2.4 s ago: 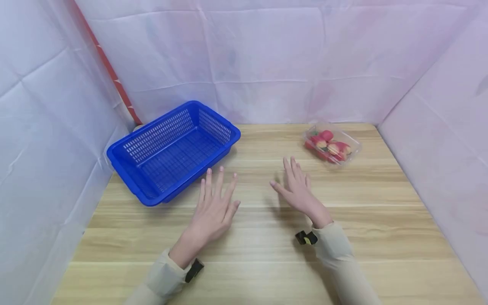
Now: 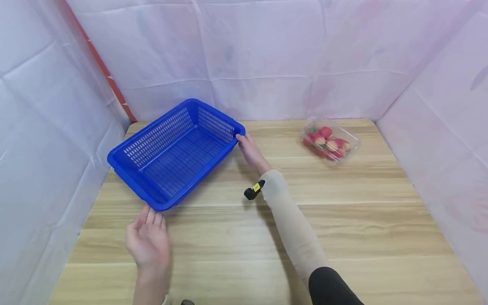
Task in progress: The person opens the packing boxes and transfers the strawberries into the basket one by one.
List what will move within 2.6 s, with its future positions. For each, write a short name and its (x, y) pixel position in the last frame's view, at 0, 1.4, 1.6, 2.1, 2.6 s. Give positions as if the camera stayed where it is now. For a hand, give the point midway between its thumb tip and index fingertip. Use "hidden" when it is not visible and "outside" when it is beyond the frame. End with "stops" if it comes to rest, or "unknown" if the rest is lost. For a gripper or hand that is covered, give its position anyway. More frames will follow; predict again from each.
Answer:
blue plastic basket: (177, 154) (202, 171) stops
left hand: (146, 212) (182, 219) (192, 219) (189, 219) (172, 211)
right hand: (244, 128) (265, 132) (268, 131) (269, 127) (270, 127)

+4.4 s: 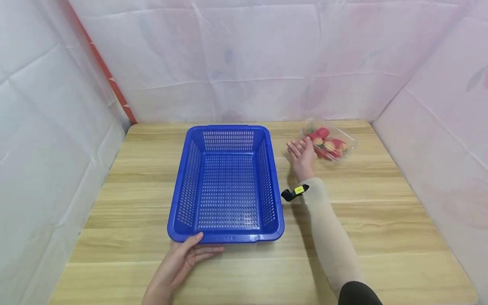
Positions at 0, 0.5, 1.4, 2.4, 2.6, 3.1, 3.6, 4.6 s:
clear plastic clamshell box: (327, 141) (327, 142) (324, 154) (325, 171) stops
left hand: (210, 232) (211, 235) (213, 238) (259, 268) (285, 271) (320, 241) (316, 209) (318, 191)
right hand: (311, 137) (325, 148) (332, 166) (346, 193) (343, 188) (315, 184) (318, 184) (321, 185)

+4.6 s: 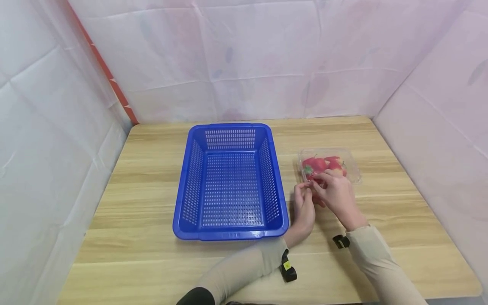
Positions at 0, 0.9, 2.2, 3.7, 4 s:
right hand: (324, 181) (319, 186) (320, 190) (318, 128) (307, 114)

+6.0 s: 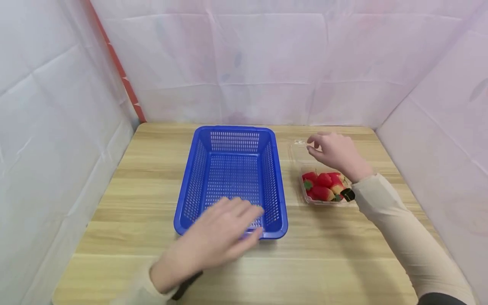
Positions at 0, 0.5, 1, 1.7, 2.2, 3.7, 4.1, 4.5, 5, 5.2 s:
red strawberry: (324, 180) (323, 179) (323, 179) (322, 179) (323, 179) (317, 167) (306, 160) (293, 151) (270, 139) (258, 135)
left hand: (271, 224) (205, 164) (187, 161) (190, 168) stops
right hand: (318, 146) (321, 165) (328, 177) (331, 180) (331, 181) (324, 168) (313, 159) (299, 150) (275, 139) (263, 134)

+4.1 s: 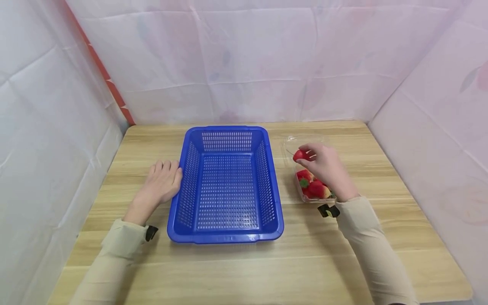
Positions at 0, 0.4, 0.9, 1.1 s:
red strawberry: (300, 157) (287, 149) (263, 137) (250, 134)
right hand: (307, 156) (293, 147) (268, 137) (255, 133)

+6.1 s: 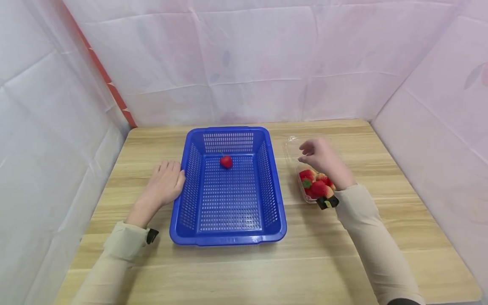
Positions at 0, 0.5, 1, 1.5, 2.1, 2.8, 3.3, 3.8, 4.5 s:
red strawberry with pale top: (307, 175) (307, 175) (307, 175) (307, 175) (305, 175) (305, 175) (305, 171) (307, 167) (289, 157)
right hand: (308, 154) (323, 170) (322, 175) (321, 176) (319, 178) (320, 180) (319, 174) (319, 169) (300, 160)

